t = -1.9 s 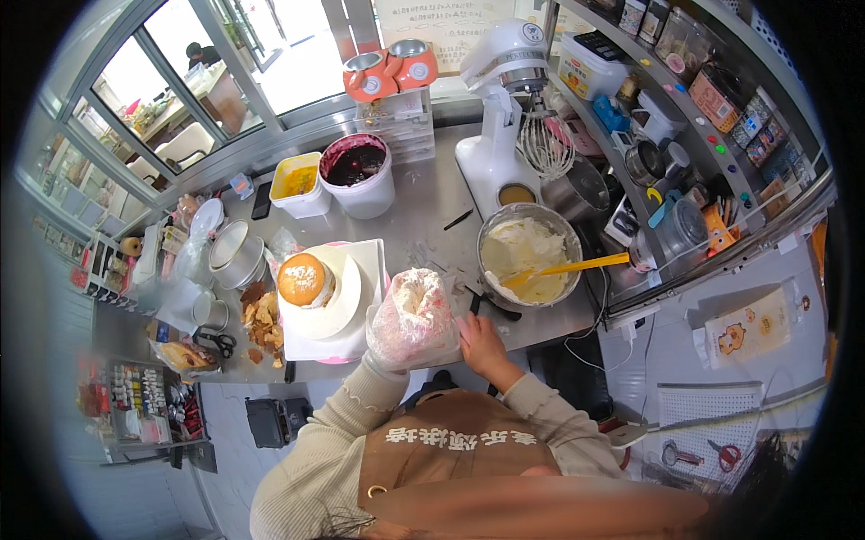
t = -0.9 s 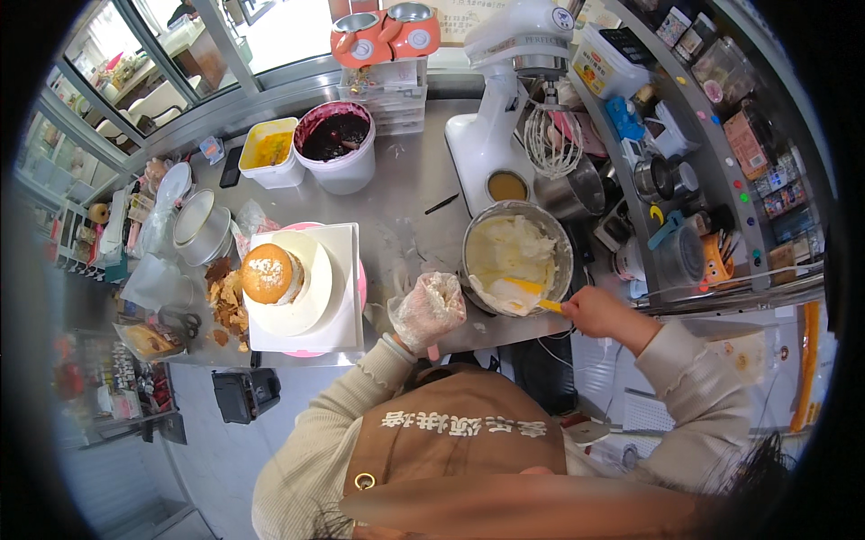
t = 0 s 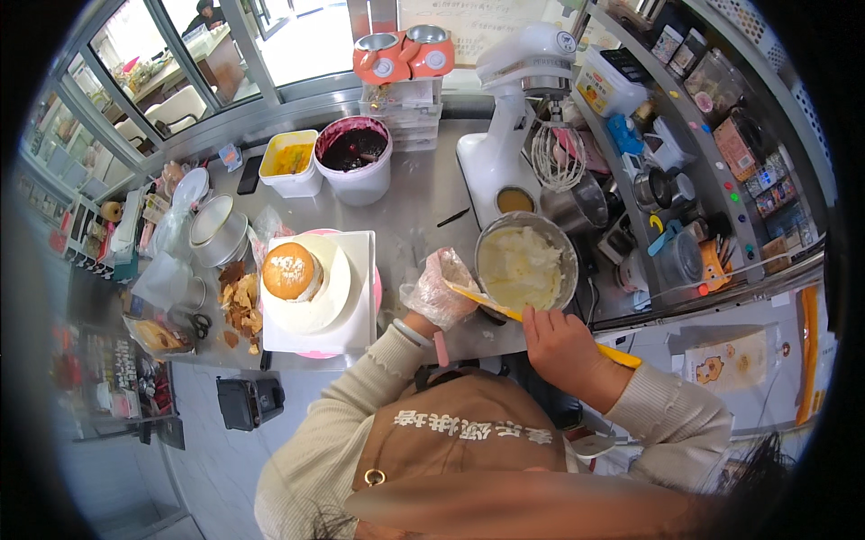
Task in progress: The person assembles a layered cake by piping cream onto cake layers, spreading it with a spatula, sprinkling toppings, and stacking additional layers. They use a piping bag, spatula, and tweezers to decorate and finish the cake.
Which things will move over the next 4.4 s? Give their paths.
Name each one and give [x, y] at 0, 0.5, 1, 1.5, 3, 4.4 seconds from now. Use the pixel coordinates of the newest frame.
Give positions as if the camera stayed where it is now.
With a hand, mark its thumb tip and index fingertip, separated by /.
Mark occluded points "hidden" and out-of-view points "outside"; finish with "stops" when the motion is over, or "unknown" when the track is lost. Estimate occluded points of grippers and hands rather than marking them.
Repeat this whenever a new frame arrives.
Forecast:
clear plastic piping bag with pink print: [441, 286] [458, 299] [458, 300] [465, 296] [464, 308] [439, 271]
yellow spatula: [534, 321] [563, 279] [543, 295] [565, 252] [552, 289] [565, 287]
left hand: [477, 284]/[458, 263] [487, 319]/[480, 277] [489, 314]/[476, 276] [497, 322]/[491, 264] [493, 323]/[479, 287] [431, 253]/[455, 241]
right hand: [539, 339]/[534, 313] [551, 286]/[553, 285] [538, 297]/[540, 304] [553, 268]/[559, 264] [532, 293]/[540, 296] [566, 295]/[572, 285]

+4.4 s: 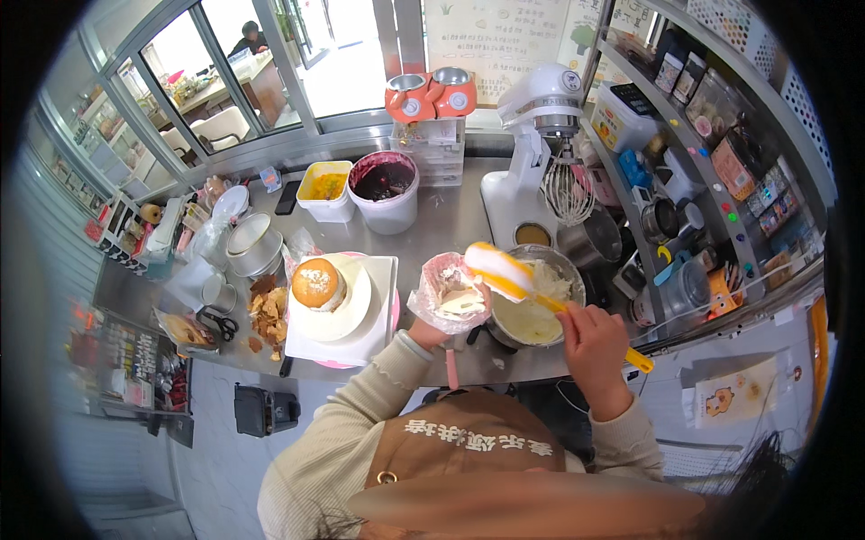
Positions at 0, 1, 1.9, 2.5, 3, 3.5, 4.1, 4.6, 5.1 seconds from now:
clear plastic piping bag with pink print: [450, 293] [448, 283] [453, 307] [462, 291] [433, 303] [486, 283] [562, 298] [571, 272] [565, 306]
yellow spatula: [560, 308] [552, 334] [576, 309] stops
left hand: [444, 276]/[467, 267] [488, 302]/[460, 255] [461, 312]/[464, 295] [422, 289]/[425, 272] [456, 334]/[476, 289] [491, 294]/[520, 269] [559, 320]/[565, 260] [556, 316]/[561, 277] [548, 342]/[552, 313]
right hand: [563, 317]/[570, 308] [545, 342]/[539, 316] [510, 278]/[494, 276] [484, 286]/[480, 277] [444, 302]/[435, 273] [462, 308]/[462, 266] [566, 302]/[566, 272] [568, 271]/[557, 301] [555, 307]/[546, 328]

